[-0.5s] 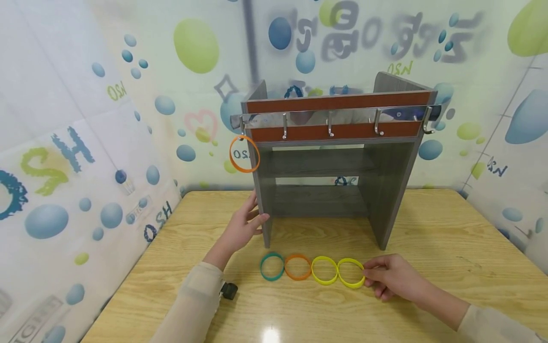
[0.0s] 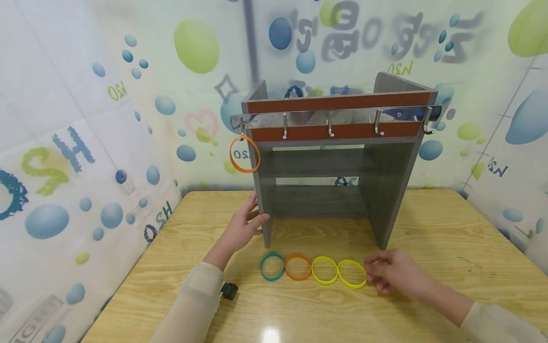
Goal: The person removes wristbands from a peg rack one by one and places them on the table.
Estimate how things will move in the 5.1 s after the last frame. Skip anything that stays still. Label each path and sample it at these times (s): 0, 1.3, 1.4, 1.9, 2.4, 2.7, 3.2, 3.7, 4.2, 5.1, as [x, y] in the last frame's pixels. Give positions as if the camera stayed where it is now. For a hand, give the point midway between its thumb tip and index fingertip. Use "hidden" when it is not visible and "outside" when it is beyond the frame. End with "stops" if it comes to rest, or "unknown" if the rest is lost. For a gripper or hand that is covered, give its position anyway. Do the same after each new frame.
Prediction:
orange wristband: [245, 154] [245, 154] [245, 154] [245, 154] [245, 154] [245, 154] [243, 155] [241, 154] [237, 152] [239, 175]
right hand: [361, 267] [320, 210] [313, 204] [282, 184] [266, 168] [259, 163] [247, 163] [248, 162] [246, 157] [250, 175]

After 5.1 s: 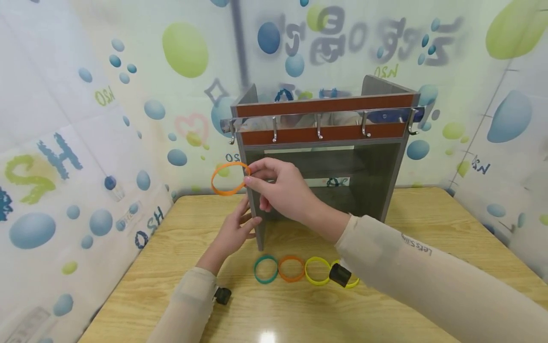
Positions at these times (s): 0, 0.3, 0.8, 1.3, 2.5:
orange wristband: [230, 178] [249, 190] [292, 204] [331, 214] [381, 265]
right hand: [241, 178] [259, 190] [299, 207] [339, 217] [391, 266]

